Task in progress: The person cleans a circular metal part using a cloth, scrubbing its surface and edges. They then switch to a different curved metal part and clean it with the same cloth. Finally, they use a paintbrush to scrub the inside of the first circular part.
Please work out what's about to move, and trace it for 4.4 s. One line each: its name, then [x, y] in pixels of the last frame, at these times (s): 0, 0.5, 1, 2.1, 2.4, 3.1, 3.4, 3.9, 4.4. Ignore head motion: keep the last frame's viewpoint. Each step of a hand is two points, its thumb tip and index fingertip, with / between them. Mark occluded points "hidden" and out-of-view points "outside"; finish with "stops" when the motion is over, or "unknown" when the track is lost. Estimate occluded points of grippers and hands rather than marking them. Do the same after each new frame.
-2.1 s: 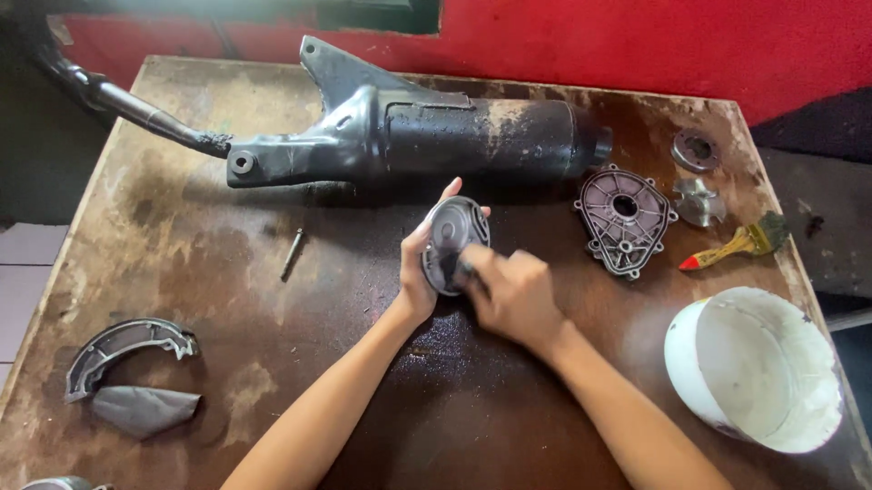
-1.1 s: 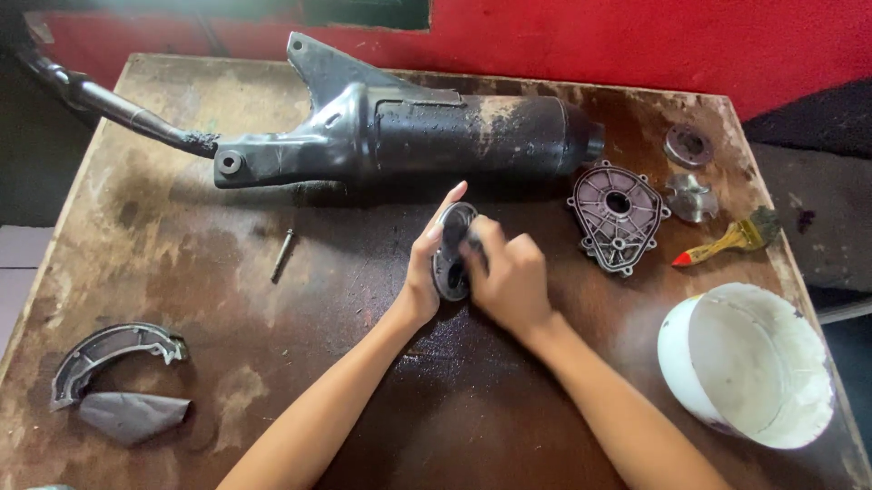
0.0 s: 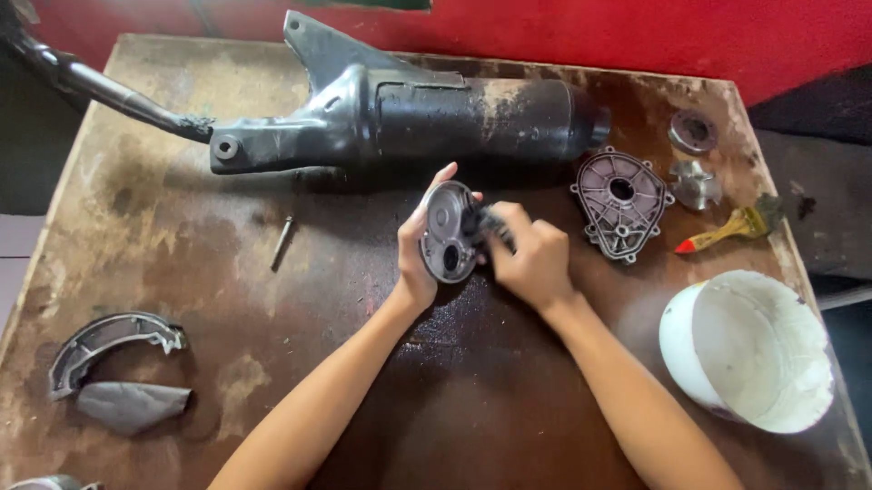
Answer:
round metal gear cover: [450, 233] [449, 238] [447, 239] [447, 242] [449, 241] [451, 241] [453, 239] [461, 251] [462, 247]
dark crumpled cleaning cloth: [488, 226] [489, 234] [473, 259] [458, 277] [460, 272] [482, 242] [488, 237] [473, 265] [466, 289]
left hand: [415, 217]/[451, 171] [415, 222]/[451, 176] [413, 216]/[450, 172] [413, 219]/[446, 174] [419, 220]/[453, 175] [422, 220]/[452, 177] [418, 219]/[452, 173] [437, 229]/[475, 190] [447, 226]/[471, 185]
right hand: [488, 231]/[492, 217] [474, 251]/[477, 238] [465, 269]/[467, 250] [457, 275]/[458, 251] [457, 271]/[468, 251] [465, 262]/[467, 242] [471, 254]/[471, 233] [459, 274]/[464, 246] [460, 274]/[468, 252]

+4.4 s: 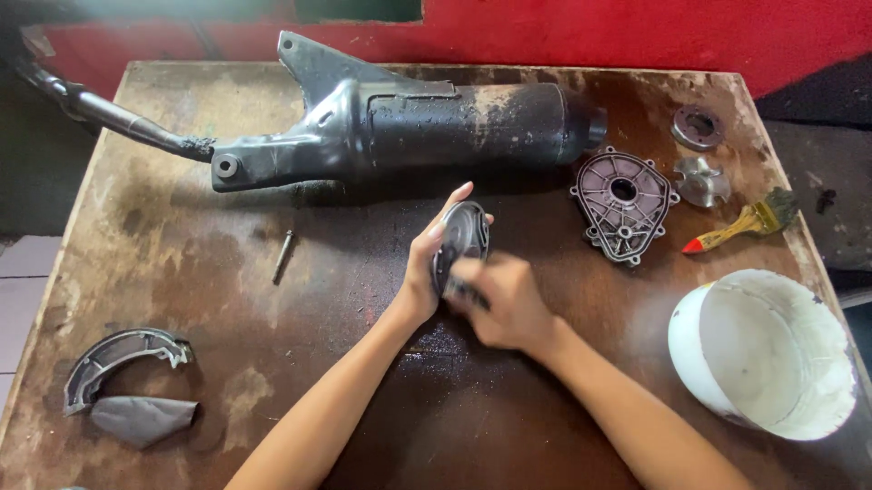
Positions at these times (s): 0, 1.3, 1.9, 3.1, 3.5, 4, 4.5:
round metal gear cover: [461, 248] [451, 219] [467, 247] [455, 241] [457, 236] [461, 242] [454, 238]
dark crumpled cleaning cloth: [465, 290] [507, 227] [497, 235] [474, 249] [468, 260] [485, 233] [468, 243]
left hand: [442, 228]/[469, 185] [423, 210]/[442, 192] [443, 223]/[475, 184] [428, 216]/[451, 172] [429, 219]/[459, 175] [439, 223]/[460, 177] [426, 211]/[450, 171]
right hand: [459, 276]/[465, 253] [496, 226]/[506, 214] [492, 226]/[499, 209] [447, 288]/[458, 238] [446, 288]/[448, 262] [476, 250]/[468, 233] [458, 293]/[454, 250]

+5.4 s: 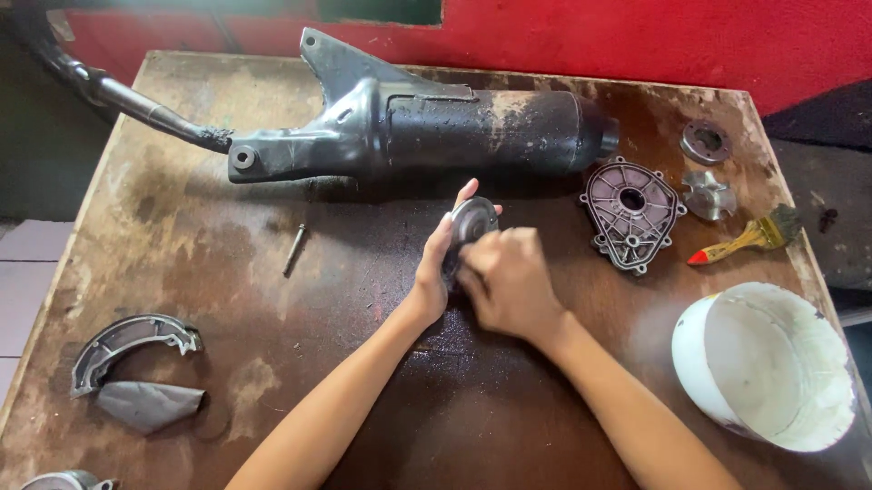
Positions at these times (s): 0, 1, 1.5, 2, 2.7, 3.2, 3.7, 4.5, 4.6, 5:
dark crumpled cleaning cloth: [470, 265] [484, 256] [499, 239] [471, 274] [512, 224] [488, 242] [474, 273] [487, 240] [495, 237] [506, 228]
left hand: [445, 222]/[475, 184] [448, 216]/[481, 184] [450, 218]/[486, 189] [446, 225]/[486, 193] [447, 218]/[480, 186] [446, 221]/[481, 188] [453, 218]/[483, 188] [438, 216]/[467, 176] [441, 218]/[473, 181] [453, 223]/[493, 190]
right hand: [454, 284]/[460, 265] [480, 233]/[487, 221] [476, 239]/[479, 231] [460, 272]/[465, 260] [507, 220]/[507, 217] [471, 252]/[475, 250] [470, 251]/[478, 247] [497, 229]/[501, 225] [488, 242]/[496, 235] [504, 214]/[509, 209]

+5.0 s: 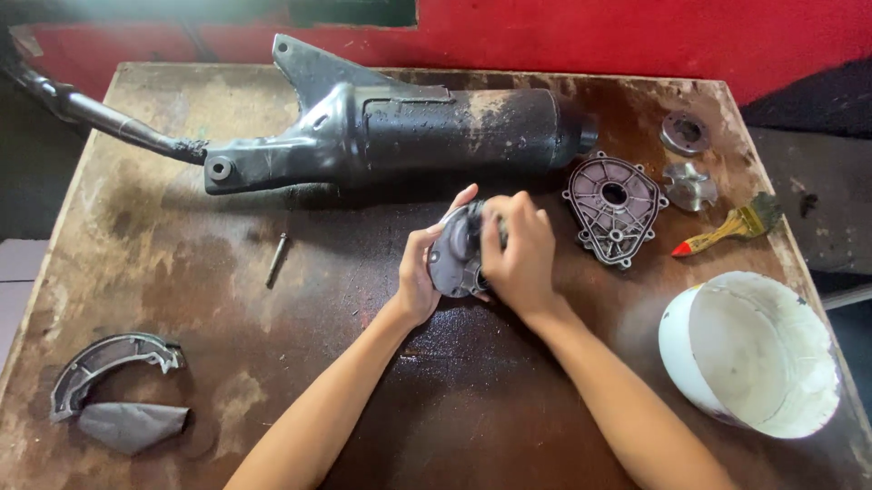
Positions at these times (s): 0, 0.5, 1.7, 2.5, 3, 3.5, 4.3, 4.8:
dark crumpled cleaning cloth: [489, 229] [482, 242] [479, 244] [469, 242] [468, 255] [470, 251] [474, 235] [467, 254]
left hand: [435, 226]/[475, 191] [438, 222]/[469, 189] [435, 222]/[470, 191] [426, 225]/[468, 196] [437, 229]/[465, 189] [433, 221]/[460, 182] [433, 218]/[467, 187] [430, 219]/[467, 190]
right hand: [486, 215]/[491, 210] [459, 252]/[463, 247] [453, 247]/[455, 236] [454, 257]/[453, 235] [459, 258]/[464, 233] [465, 236]/[470, 217] [461, 243]/[459, 228] [452, 262]/[449, 249]

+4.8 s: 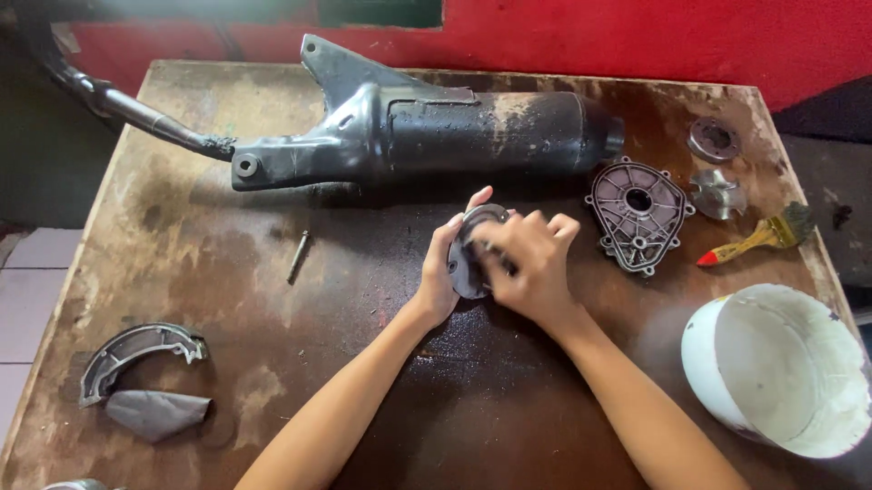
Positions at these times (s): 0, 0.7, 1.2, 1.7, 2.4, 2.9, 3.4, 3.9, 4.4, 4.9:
round metal gear cover: [476, 252] [475, 254] [481, 251] [486, 251] [480, 256] [475, 255] [468, 248] [462, 245] [449, 240] [285, 251]
dark crumpled cleaning cloth: [490, 255] [482, 250] [495, 239] [510, 217] [484, 259] [493, 244] [503, 232] [498, 225] [507, 236] [329, 215]
left hand: [454, 218]/[492, 190] [460, 219]/[492, 192] [467, 220]/[493, 189] [465, 221]/[497, 193] [462, 226]/[495, 196] [462, 224]/[491, 192] [436, 217]/[462, 178] [426, 211]/[455, 177] [401, 204]/[432, 174] [251, 225]/[244, 214]
right hand: [475, 262]/[472, 249] [480, 246]/[483, 227] [489, 237]/[492, 220] [489, 233]/[503, 204] [478, 257]/[481, 232] [493, 238]/[506, 215] [510, 235]/[511, 211] [500, 231]/[502, 212] [512, 222]/[501, 224] [315, 214]/[325, 210]

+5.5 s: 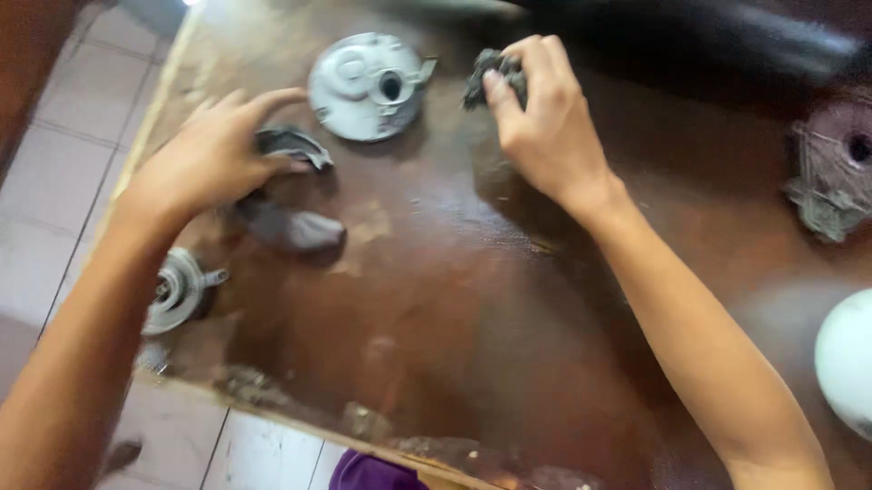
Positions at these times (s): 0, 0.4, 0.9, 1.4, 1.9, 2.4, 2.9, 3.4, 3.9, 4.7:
dark crumpled cleaning cloth: [493, 80] [683, 153] [697, 132] [681, 146] [654, 161] [635, 178] [625, 175] [634, 177] [627, 191] [641, 183]
curved metal brake shoe: [289, 143] [474, 132] [653, 139] [643, 141] [637, 128] [634, 132] [633, 132] [638, 138] [647, 143] [635, 156]
left hand: [302, 174]/[303, 92] [520, 106]/[539, 69] [679, 72]/[702, 72] [659, 77]/[679, 68] [641, 58]/[672, 70] [640, 65]/[669, 86] [652, 65]/[676, 96] [663, 64]/[680, 89] [656, 76]/[688, 58] [677, 94]/[699, 111]
right hand: [497, 75]/[512, 60] [698, 148]/[703, 143] [678, 164]/[682, 157] [673, 176]/[672, 167] [648, 186]/[655, 179] [628, 201]/[649, 184] [627, 195]/[636, 178] [643, 187]/[653, 163] [626, 200]/[638, 190] [633, 197]/[639, 164]

